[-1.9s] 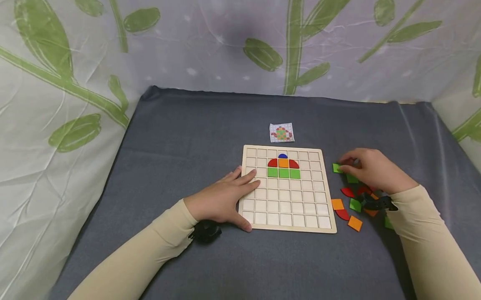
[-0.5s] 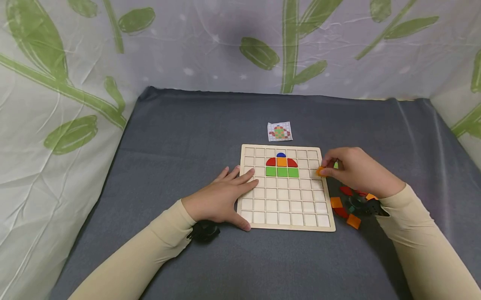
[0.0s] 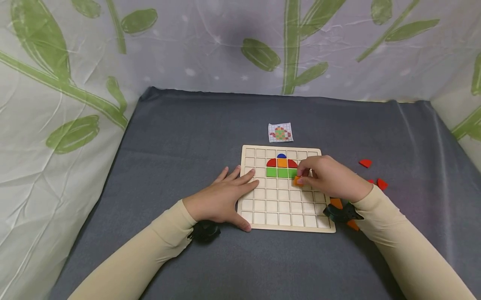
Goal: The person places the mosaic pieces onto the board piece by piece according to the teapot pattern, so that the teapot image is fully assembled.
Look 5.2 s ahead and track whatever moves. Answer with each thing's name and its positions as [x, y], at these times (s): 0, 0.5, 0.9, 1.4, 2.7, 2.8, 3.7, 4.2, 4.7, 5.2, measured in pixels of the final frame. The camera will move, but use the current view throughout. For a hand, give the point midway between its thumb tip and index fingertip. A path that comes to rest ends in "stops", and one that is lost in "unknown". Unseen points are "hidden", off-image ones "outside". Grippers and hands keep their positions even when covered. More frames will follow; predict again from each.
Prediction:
green square tile: [336, 167] [336, 167] [335, 167] [335, 167] [331, 169] [331, 169] [287, 178] [283, 184] stops
right hand: [292, 182] [287, 183] [292, 181] [325, 164] [324, 170] [325, 170] [282, 179] [277, 183] [291, 180] [322, 182]

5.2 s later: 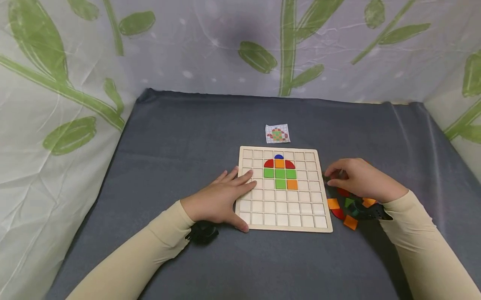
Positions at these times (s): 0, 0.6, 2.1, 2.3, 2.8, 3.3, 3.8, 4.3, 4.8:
orange square tile: [333, 203] [332, 203] [277, 180] [269, 179] [270, 183] stops
right hand: [318, 182] [323, 203] [270, 180] [263, 181] [263, 182] [264, 185] [284, 176] [319, 176] [336, 183]

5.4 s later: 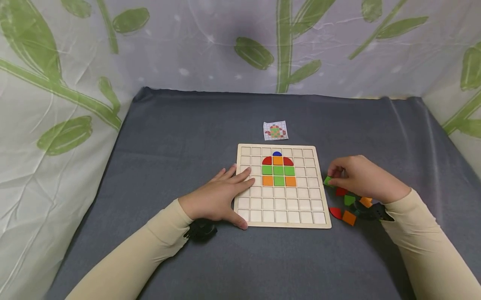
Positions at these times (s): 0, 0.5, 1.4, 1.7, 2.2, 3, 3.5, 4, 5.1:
green square tile: [328, 181] [297, 186] [291, 192] stops
orange square tile: hidden hidden hidden hidden hidden [366, 194] [356, 195] [310, 192] [279, 192]
right hand: [321, 183] [293, 188] [285, 190] [301, 185] [336, 193] [357, 195] [348, 196] [305, 193] [276, 191]

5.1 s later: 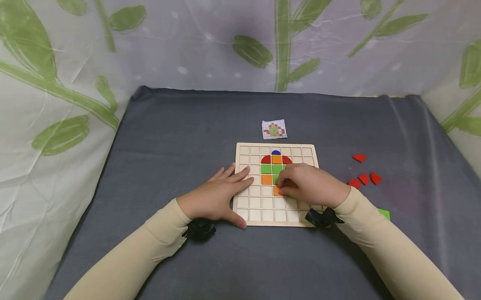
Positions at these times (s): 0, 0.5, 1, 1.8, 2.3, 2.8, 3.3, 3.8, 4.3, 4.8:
green square tile: hidden hidden [348, 201] [331, 191] [284, 185] [269, 189] stops
right hand: [275, 190] [303, 193] [335, 201] [321, 195] [276, 188] [260, 190] [261, 191] [301, 188] [329, 212] [334, 217]

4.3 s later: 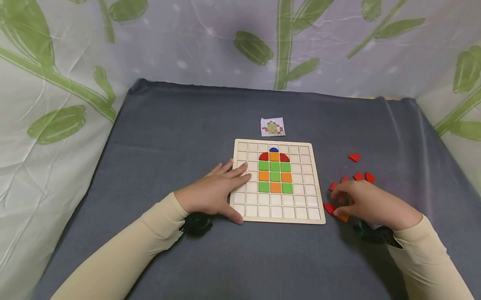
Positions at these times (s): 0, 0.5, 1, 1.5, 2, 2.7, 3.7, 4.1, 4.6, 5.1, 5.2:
orange square tile: [343, 216] [341, 215] [320, 203] [292, 198] [288, 199] stops
green square tile: [378, 214] [378, 214] [378, 214] [378, 214] [378, 214] hidden [376, 211] [369, 210] [341, 200] [296, 193] [291, 193]
right hand: [325, 210] [329, 215] [310, 206] [282, 199] [279, 200] [321, 199] [362, 211] [360, 213] [335, 203] [289, 197] [285, 197]

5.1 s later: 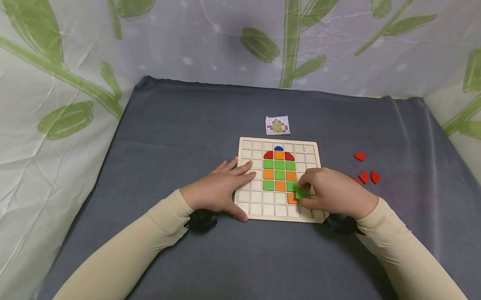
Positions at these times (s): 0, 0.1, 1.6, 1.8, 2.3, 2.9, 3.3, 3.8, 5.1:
green square tile: [301, 193] [296, 192] [281, 198] stops
orange square tile: [359, 203] [359, 203] [359, 203] [359, 203] [354, 202] [321, 188] [281, 184] [264, 189] [268, 198]
right hand: [294, 196] [289, 196] [325, 191] [336, 195] [349, 204] [316, 190] [277, 187] [260, 193] [322, 180]

